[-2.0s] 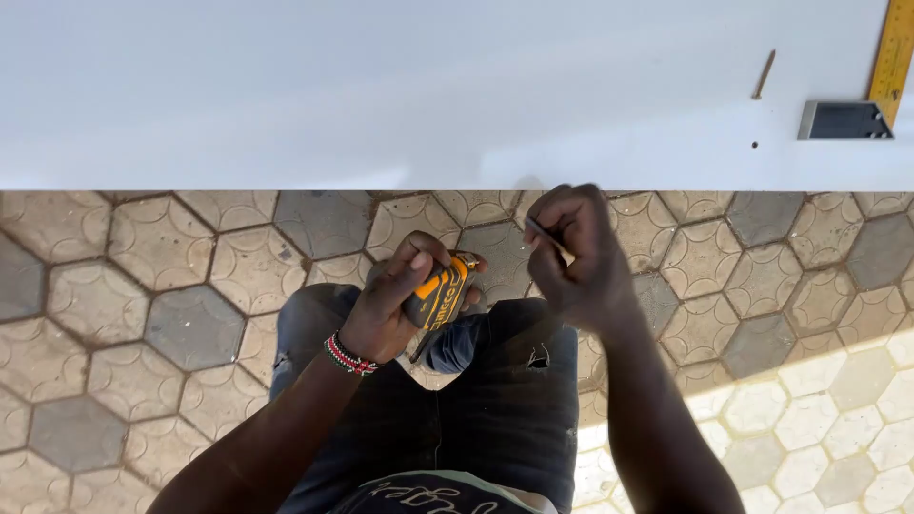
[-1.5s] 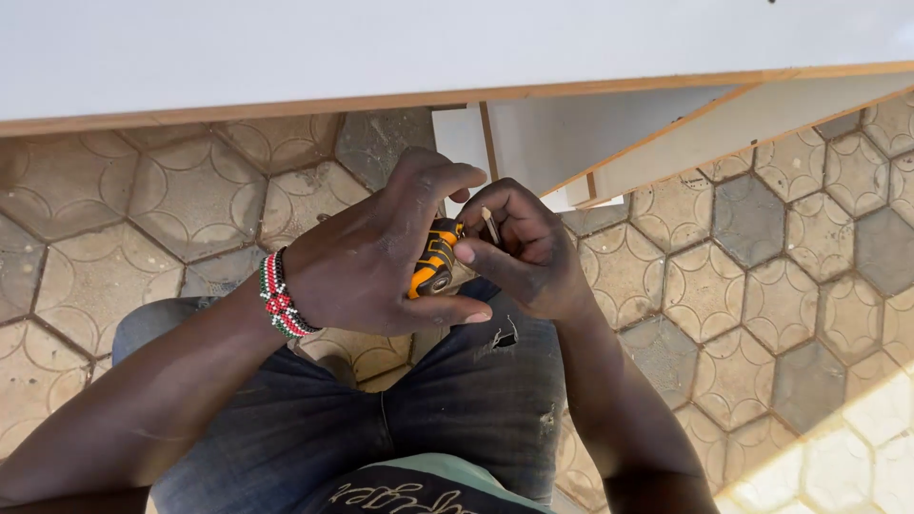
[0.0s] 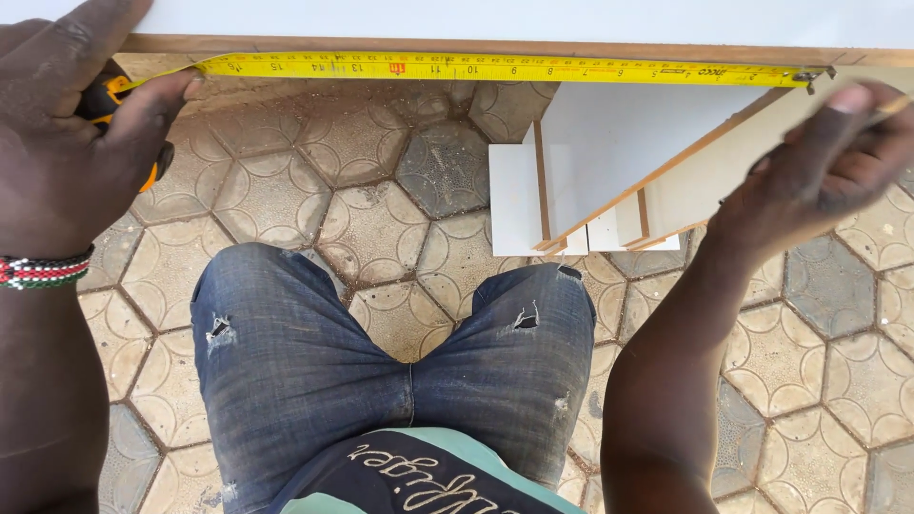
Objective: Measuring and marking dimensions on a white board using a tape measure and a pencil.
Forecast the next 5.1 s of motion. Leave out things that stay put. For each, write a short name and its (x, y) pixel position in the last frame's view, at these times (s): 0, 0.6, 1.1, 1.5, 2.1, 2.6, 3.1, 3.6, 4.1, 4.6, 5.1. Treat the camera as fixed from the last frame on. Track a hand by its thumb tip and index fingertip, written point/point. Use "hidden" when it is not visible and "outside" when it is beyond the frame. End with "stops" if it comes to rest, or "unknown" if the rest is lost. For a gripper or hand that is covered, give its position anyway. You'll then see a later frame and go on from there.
black and white striped pencil: (874, 119) (816, 177) (704, 150) (697, 136) (701, 139) (701, 140) (693, 144) (688, 151) (687, 152) (683, 148) (687, 142)
left hand: (185, 70)/outside (192, 69)/(141, 65) (192, 72)/(120, 124) (190, 70)/(126, 136) (191, 74)/(136, 112) (203, 76)/(133, 132) (206, 72)/(149, 112) (202, 76)/(150, 98) (208, 76)/(158, 108) (209, 73)/(154, 105) (207, 74)/(161, 97)
right hand: (858, 97)/(844, 100) (655, 188)/(716, 28) (571, 88)/(589, 80) (576, 63)/(577, 75) (585, 69)/(584, 69) (587, 68)/(591, 68) (589, 65)/(589, 71) (589, 69)/(583, 74) (587, 71)/(584, 78) (586, 70)/(584, 75) (580, 59)/(588, 63)

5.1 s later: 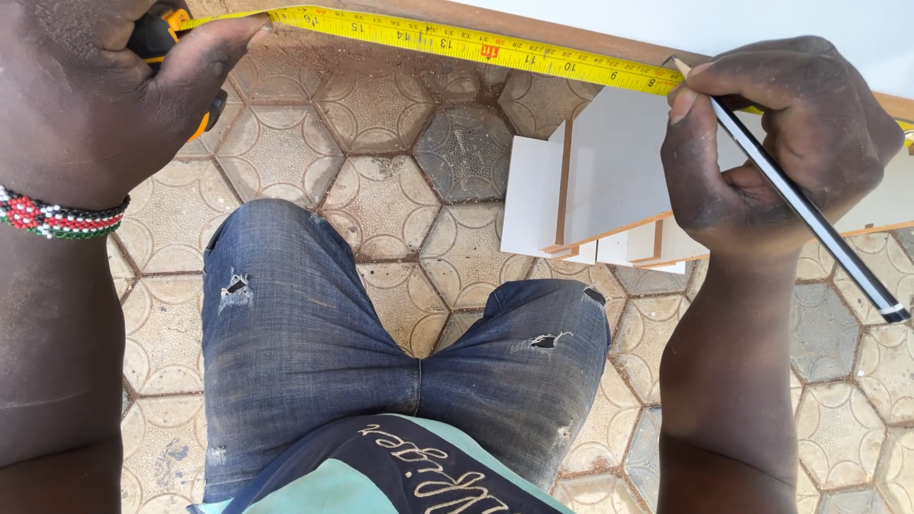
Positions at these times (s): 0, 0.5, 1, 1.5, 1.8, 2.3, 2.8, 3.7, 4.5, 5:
orange and black tape measure: (158, 34) (167, 25) (171, 25) (174, 25) (178, 25) (186, 31) (190, 28) (449, 68) (552, 30) outside
black and white striped pencil: (791, 191) (794, 179) (788, 181) (831, 167) (850, 116) (861, 76) outside (859, 235) outside outside
left hand: (255, 12)/(201, 29) (257, 10)/(174, 27) (260, 10)/(175, 17) (270, 9)/(203, 2) (272, 12)/(206, 2) (278, 11)/(165, 48) (301, 23)/outside unknown
right hand: (692, 78)/(696, 84) (696, 69)/(711, 72) (689, 75)/(696, 78) (704, 65)/(718, 73) (709, 54)/(721, 56) (725, 47)/(734, 40) (894, 92)/(912, 72) (890, 142)/(902, 141) outside unknown

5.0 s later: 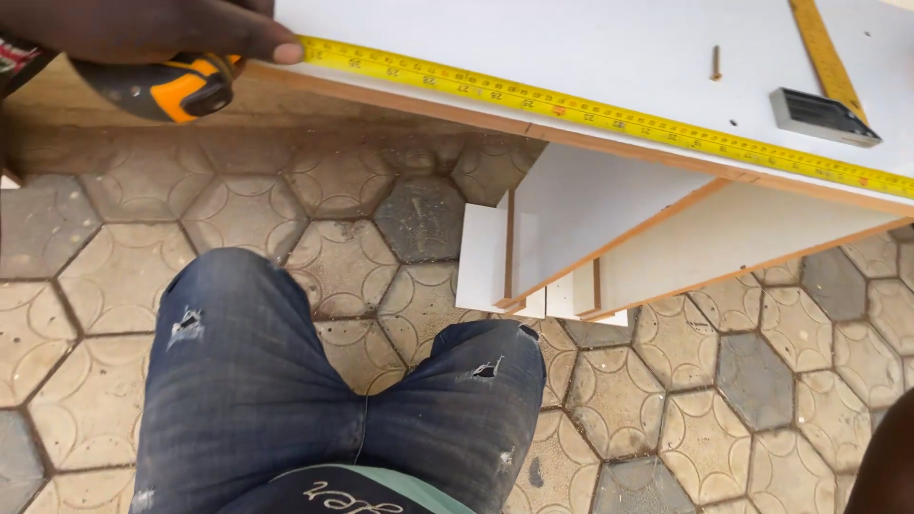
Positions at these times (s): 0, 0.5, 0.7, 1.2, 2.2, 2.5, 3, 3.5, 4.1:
orange and black tape measure: (171, 89) (191, 130) (229, 163) (252, 165) (242, 176) (240, 172) (242, 172) (240, 172) (110, 193)
black and white striped pencil: outside (863, 198) (772, 180) (700, 77) (692, 84) (694, 82) (700, 79) (696, 81) (845, 145)
left hand: (289, 45)/(238, 52) (312, 72)/(247, 65) (308, 73)/(239, 85) (304, 79)/(244, 82) (303, 85)/(250, 82) (304, 83)/(245, 82) (309, 82)/(246, 80) (308, 83)/(257, 84) (260, 141)/(306, 183)

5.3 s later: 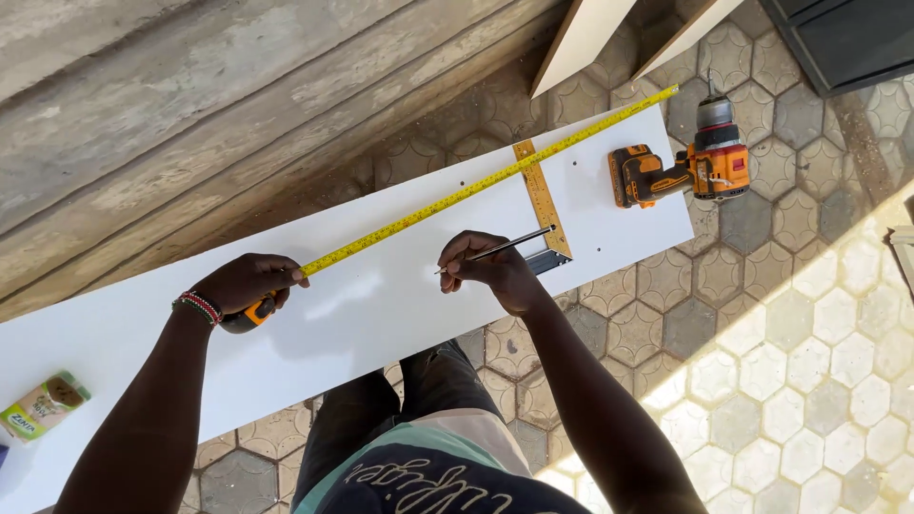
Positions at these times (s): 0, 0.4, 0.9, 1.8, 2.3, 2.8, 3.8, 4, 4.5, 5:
orange and black tape measure: (247, 314) (221, 292) (203, 287) (213, 285) (228, 276) (262, 237) (252, 246) stops
black and white striped pencil: (497, 250) (473, 243) (449, 234) (454, 237) (467, 203) (450, 182) (402, 200) stops
left hand: (298, 277)/(302, 289) (274, 258)/(276, 270) (257, 252)/(261, 265) (265, 255)/(269, 266) (263, 243)/(260, 256) (266, 235)/(258, 245) (259, 233)/(249, 247) stops
right hand: (447, 268)/(439, 263) (424, 256)/(415, 253) (401, 249)/(393, 245) (406, 251)/(398, 247) (418, 220)/(425, 209) (411, 185)/(410, 179) (372, 197)/(365, 194) stops

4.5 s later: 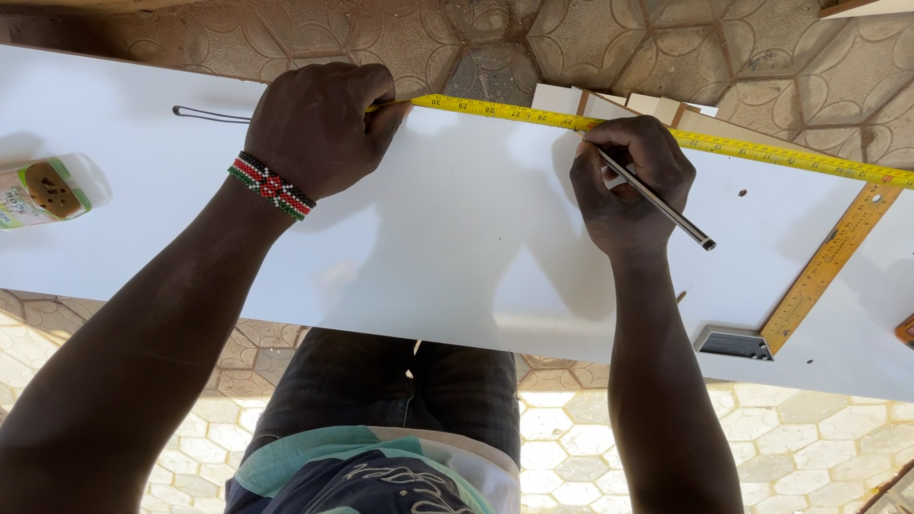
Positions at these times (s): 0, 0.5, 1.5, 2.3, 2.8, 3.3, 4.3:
orange and black tape measure: (374, 111) (377, 111) (383, 106) (327, 179) (343, 288) (276, 271) (136, 234)
black and white striped pencil: (647, 193) (643, 194) (651, 185) (675, 218) (532, 371) (433, 329) (192, 194)
left hand: (395, 99)/(365, 117) (391, 98)/(366, 117) (402, 97)/(368, 113) (418, 132)/(375, 140) (372, 283)/(388, 230) (264, 237)/(236, 189) outside
right hand: (594, 148)/(589, 149) (595, 151)/(588, 150) (593, 152)/(587, 149) (611, 160)/(620, 160) (483, 329)/(488, 325) (403, 298)/(402, 291) (254, 243)/(283, 249)

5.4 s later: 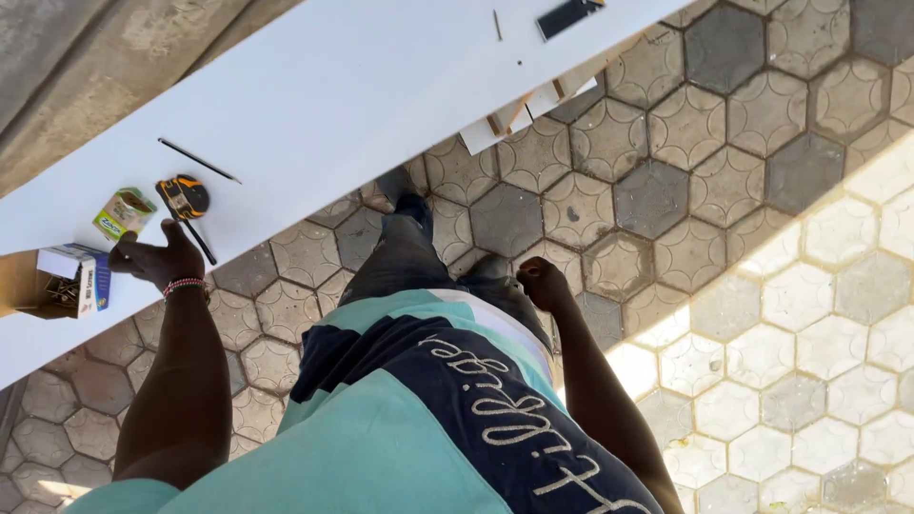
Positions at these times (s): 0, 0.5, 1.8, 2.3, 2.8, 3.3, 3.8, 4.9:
left hand: (163, 221)/(131, 228) (341, 200)/(312, 196) (359, 250)/(338, 245) (388, 230)/(371, 224) (380, 235)/(368, 230) (387, 238)/(375, 232) (405, 232)/(393, 224) (583, 43)/(571, 67)
right hand: (519, 272)/(520, 271) (605, 345)/(606, 342) (545, 276)/(554, 262) (568, 281)/(576, 269) (563, 284)/(569, 270) (566, 276)/(578, 261) (570, 273)/(585, 259) (672, 156)/(685, 137)

